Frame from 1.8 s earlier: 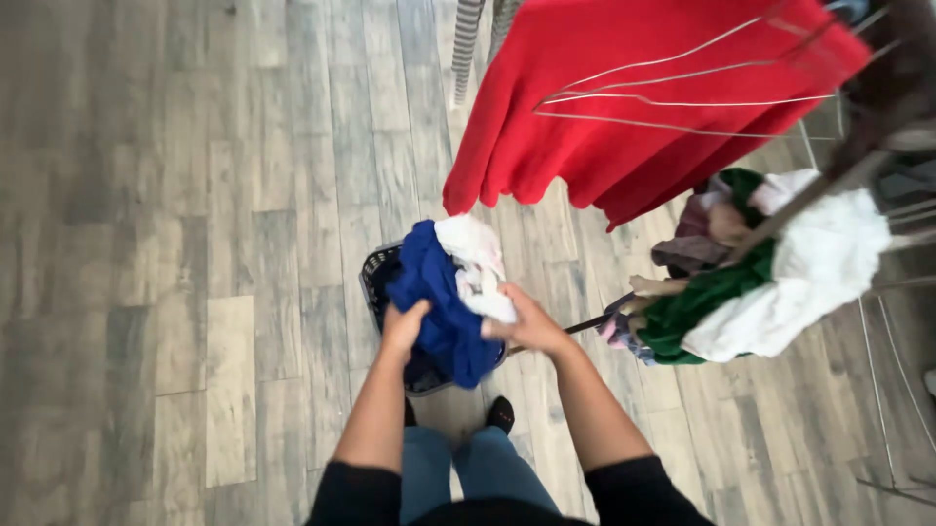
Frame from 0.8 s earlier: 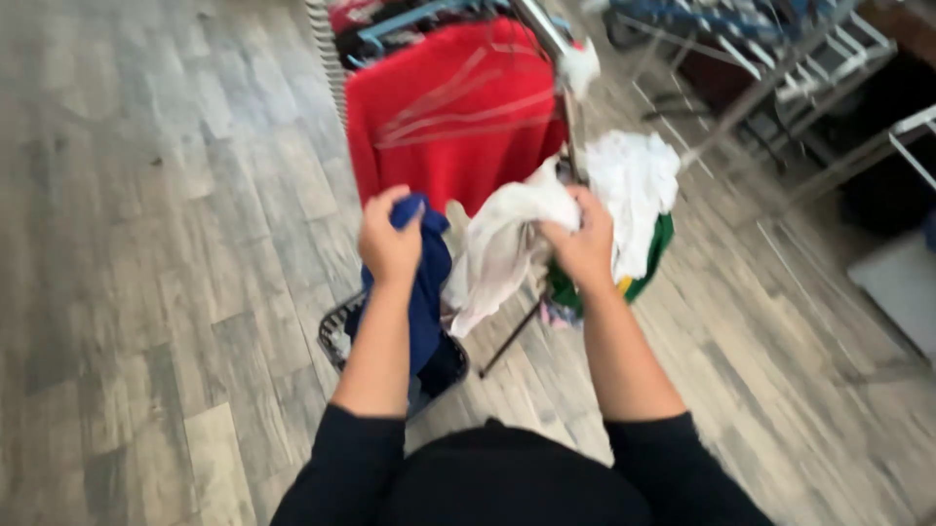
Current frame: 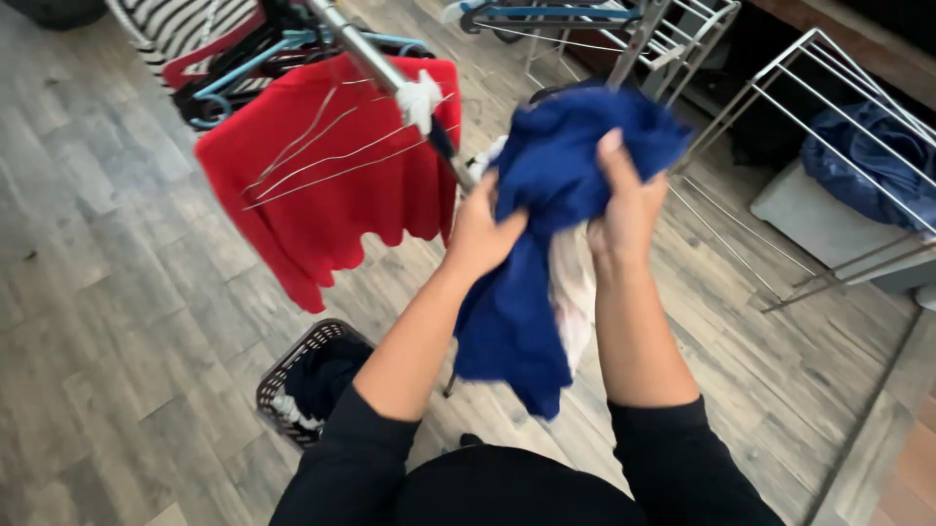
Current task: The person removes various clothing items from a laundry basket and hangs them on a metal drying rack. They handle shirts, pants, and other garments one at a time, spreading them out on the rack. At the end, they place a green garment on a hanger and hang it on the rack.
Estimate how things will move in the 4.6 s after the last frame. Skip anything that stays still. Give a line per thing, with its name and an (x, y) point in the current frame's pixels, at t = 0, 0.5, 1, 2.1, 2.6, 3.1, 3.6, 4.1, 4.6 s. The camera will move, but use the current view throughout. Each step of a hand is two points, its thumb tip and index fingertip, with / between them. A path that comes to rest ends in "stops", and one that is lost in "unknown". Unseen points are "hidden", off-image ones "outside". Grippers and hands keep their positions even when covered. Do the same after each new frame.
royal blue garment: (538, 234) (484, 154) (470, 322) stops
white floral top: (572, 292) (560, 166) stops
white floral pants: hidden hidden hidden (281, 410) (279, 412) (318, 429) (345, 427) (354, 449) (330, 421)
pink garment: hidden hidden hidden hidden hidden (279, 396) (279, 396) (281, 403) (313, 385)
orange garment: hidden hidden hidden (216, 404) (216, 404) (216, 404) (216, 404) (265, 415) (251, 403)
dark navy garment: (325, 373) (325, 373) (325, 373) (348, 402) (374, 401) stops
left hand: (526, 211)/(509, 171) (508, 218)/(497, 189) (331, 317)/(326, 308) (315, 447)/(303, 439) (373, 440)/(375, 441) (315, 440)/(301, 454) (352, 435)/(354, 437) (359, 444)/(362, 445) (331, 443)/(324, 444)
right hand: (599, 129)/(618, 125) (508, 170)/(515, 162) (357, 320)/(356, 312) (330, 438)/(310, 415) (293, 421)/(281, 404) (341, 431)/(338, 431) (327, 404)/(341, 397) (284, 416)/(294, 392) (318, 395)/(323, 387)

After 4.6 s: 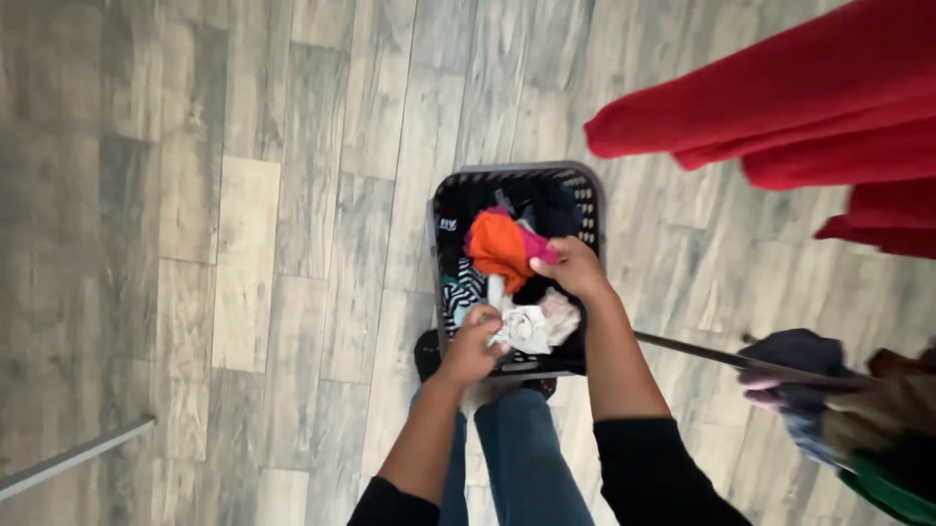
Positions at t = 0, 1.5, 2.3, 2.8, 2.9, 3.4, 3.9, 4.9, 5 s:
white floral pants: (532, 321) outside outside hidden hidden outside outside outside outside
orange garment: (499, 248) (547, 272) stops
left hand: (511, 342)/(503, 334) (921, 392)/(931, 338) unknown
right hand: (534, 264)/(544, 257) outside outside unknown

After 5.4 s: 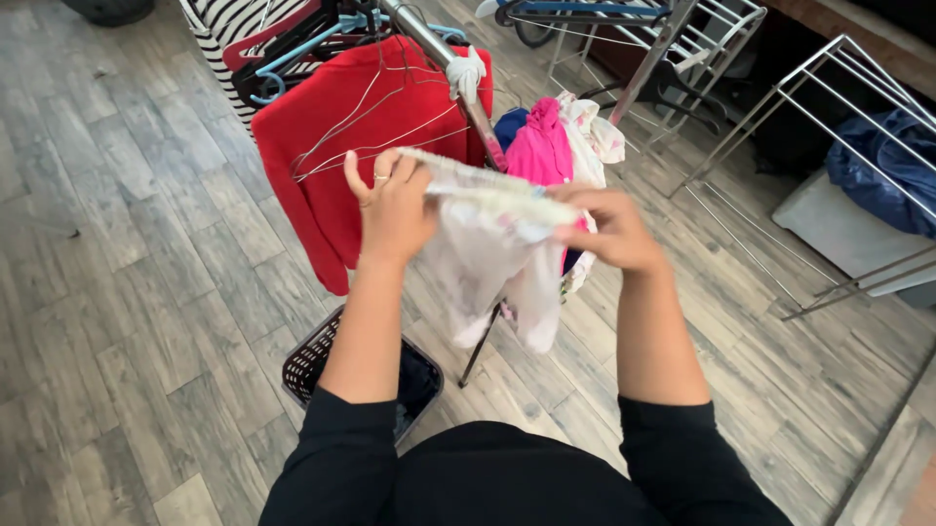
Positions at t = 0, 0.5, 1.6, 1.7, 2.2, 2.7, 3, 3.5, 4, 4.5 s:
white floral pants: (494, 245) (485, 250) (523, 250) (518, 249) (543, 224) (535, 216) (549, 176) (549, 176) hidden hidden
orange garment: (339, 360) (339, 360) (339, 360) (339, 360) (339, 360) (339, 360) (339, 360) (339, 360) (339, 360) (372, 410)
dark navy garment: (415, 380) (415, 380) (415, 380) (415, 380) (415, 380) (415, 380) (415, 380) (415, 380) (412, 402) (383, 411)
left hand: (430, 209)/(429, 192) (450, 192)/(459, 186) (489, 159)/(484, 155) (500, 178)/(496, 160) (548, 197)/(533, 153) (540, 210)/(521, 159) (447, 261)/(443, 243) (359, 394)/(354, 390) (361, 414)/(354, 409) (360, 395)/(358, 406)
right hand: (536, 244)/(538, 227) (536, 240)/(538, 233) (556, 228)/(548, 208) (567, 216)/(564, 196) (534, 217)/(579, 157) (559, 133)/(580, 111) (464, 259)/(461, 253) (385, 366)/(387, 358) (365, 377)/(366, 351) (361, 405)/(355, 401)

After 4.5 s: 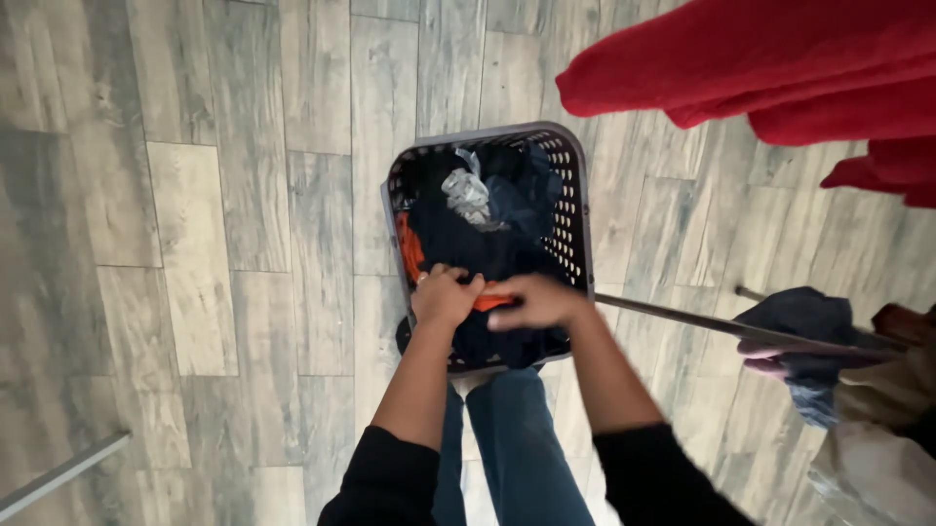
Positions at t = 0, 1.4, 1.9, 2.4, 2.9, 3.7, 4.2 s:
orange garment: (483, 298) (487, 284) (466, 254) (453, 149) (479, 141) stops
dark navy garment: (475, 260) (456, 257) (486, 291) (488, 203) (443, 206) stops
light blue garment: (458, 319) (458, 319) (458, 319) (465, 307) (510, 242) (426, 165) (426, 165)
black and white striped garment: (439, 259) (439, 259) (439, 259) (439, 259) (480, 287) (497, 204) (507, 201)
teal green garment: hidden hidden hidden (417, 271) (420, 268) (424, 263) (484, 290)
beige garment: hidden (513, 251) (555, 148) stops
left hand: (486, 275)/(468, 272) (470, 293)/(480, 240) (447, 265)/(441, 239) (468, 325)/(427, 274) (488, 242)/(474, 252) (477, 249)/(480, 248) (439, 252)/(443, 236)
right hand: (489, 317)/(480, 292) (527, 302)/(514, 243) (485, 319)/(491, 254) (501, 176)/(530, 129) (490, 337)/(520, 281) (432, 327)/(447, 303) (501, 313)/(518, 299)

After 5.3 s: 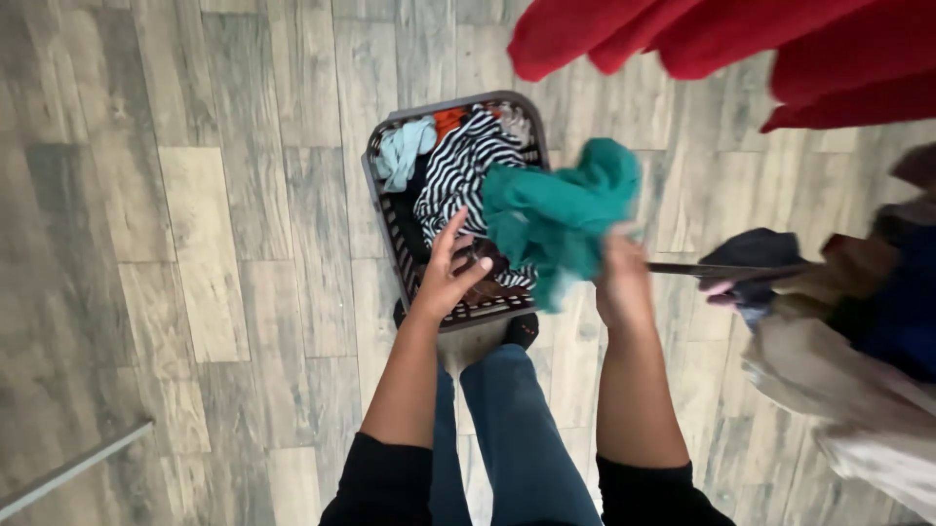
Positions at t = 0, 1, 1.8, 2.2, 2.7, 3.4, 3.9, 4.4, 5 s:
teal green garment: (563, 212) outside outside outside outside outside outside outside outside
left hand: (487, 257)/(463, 210) outside outside outside outside outside outside outside outside
right hand: (612, 219)/(582, 224) outside outside outside outside outside outside outside outside

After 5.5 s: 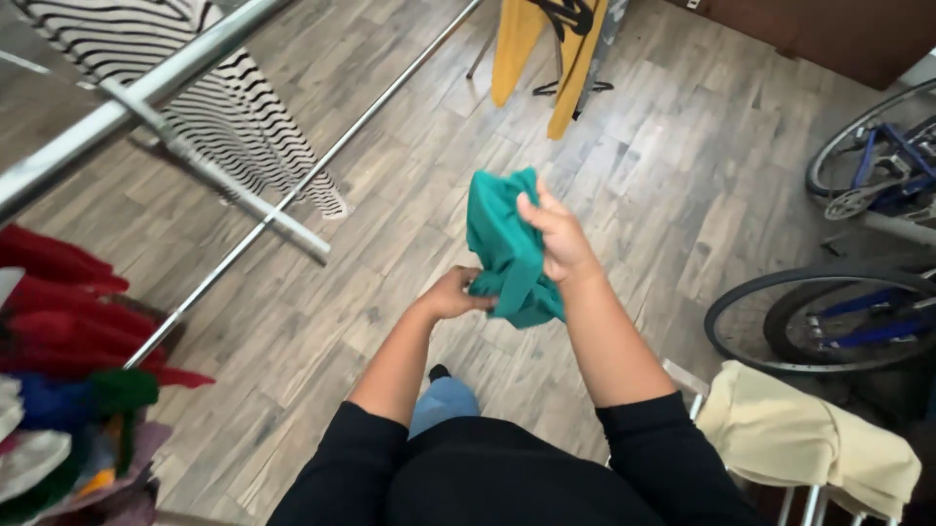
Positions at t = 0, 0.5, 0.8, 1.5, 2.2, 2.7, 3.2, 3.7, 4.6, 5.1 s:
teal green garment: (509, 248) (461, 199) (440, 165) (453, 186) (418, 240) (384, 285) (351, 284) (376, 289) (415, 290) (397, 282)
left hand: (496, 303)/(489, 275) (484, 168)/(454, 135) (392, 136)/(358, 120) (372, 277)/(354, 241) (367, 319)/(358, 323) (299, 387)/(253, 387) (261, 362)/(242, 366) (308, 320)/(293, 324) (345, 405)/(308, 413) (308, 363)/(300, 365)
right hand: (522, 198)/(524, 174) (469, 197)/(480, 169) (473, 126)/(476, 124) (474, 74)/(460, 67) (443, 117)/(432, 134) (411, 159)/(407, 148) (400, 181)/(378, 154) (389, 178)/(378, 168) (422, 204)/(427, 183) (449, 181)/(451, 162)

